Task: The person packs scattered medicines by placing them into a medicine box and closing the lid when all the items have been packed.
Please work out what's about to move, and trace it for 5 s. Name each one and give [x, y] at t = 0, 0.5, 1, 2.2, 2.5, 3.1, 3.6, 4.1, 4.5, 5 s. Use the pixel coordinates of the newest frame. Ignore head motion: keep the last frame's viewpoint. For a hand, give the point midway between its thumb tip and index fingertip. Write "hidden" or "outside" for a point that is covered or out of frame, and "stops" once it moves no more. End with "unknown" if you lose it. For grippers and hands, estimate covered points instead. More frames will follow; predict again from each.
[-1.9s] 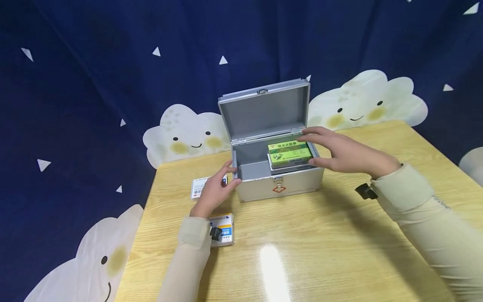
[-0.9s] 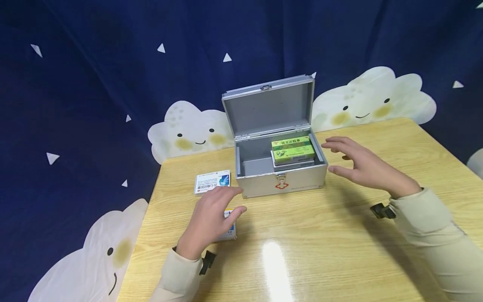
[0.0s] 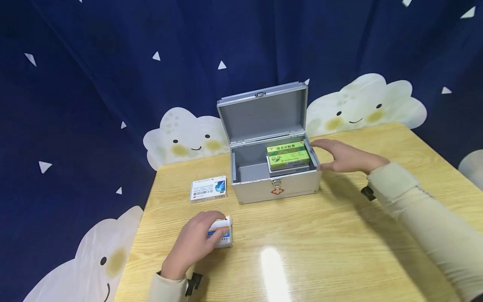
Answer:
white medicine box with blue and orange stripes: [211, 232] [211, 232] [211, 232] [210, 232] [212, 231] [213, 233] [216, 235] [218, 238] [216, 242] [214, 234]
left hand: [229, 224] [201, 221] [196, 223] [224, 231] [225, 229] [230, 230] [231, 230] [231, 231] [229, 229] [225, 220]

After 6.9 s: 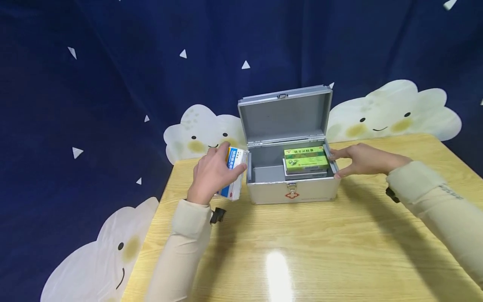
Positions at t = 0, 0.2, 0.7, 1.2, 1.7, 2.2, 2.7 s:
white medicine box with blue and orange stripes: [231, 172] [240, 163] [257, 154] [257, 155] [273, 149] [274, 164] [274, 167]
left hand: [238, 155] [248, 145] [264, 139] [264, 140] [276, 135] [277, 149] [279, 153]

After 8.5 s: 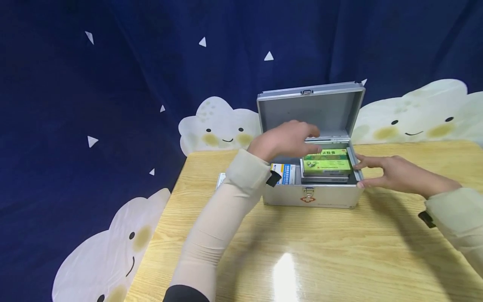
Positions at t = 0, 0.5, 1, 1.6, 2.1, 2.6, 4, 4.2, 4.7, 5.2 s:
white medicine box with a teal picture: [233, 182] [233, 182] [233, 182] [233, 182] [235, 184] [236, 184] [234, 171] [236, 169] [246, 162] [260, 160]
left hand: [322, 143] [279, 121] [243, 163] [244, 179] [249, 182] [251, 184] [241, 156] [242, 152] [253, 145] [267, 143]

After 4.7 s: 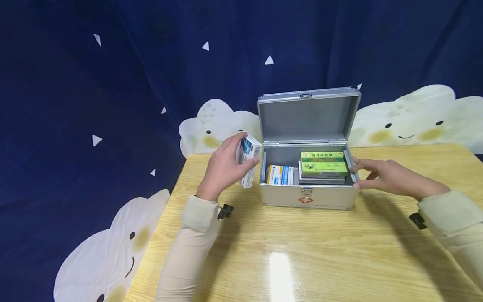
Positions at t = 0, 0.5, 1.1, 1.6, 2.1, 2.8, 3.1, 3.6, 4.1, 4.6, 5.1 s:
white medicine box with a teal picture: [248, 161] [263, 158] [284, 153] [289, 155] [289, 154] [289, 159] [290, 159] [289, 168] [290, 171] [290, 173] hidden
left hand: [253, 146] [268, 143] [290, 137] [294, 139] [294, 135] [295, 144] [295, 145] [295, 158] [293, 159] stops

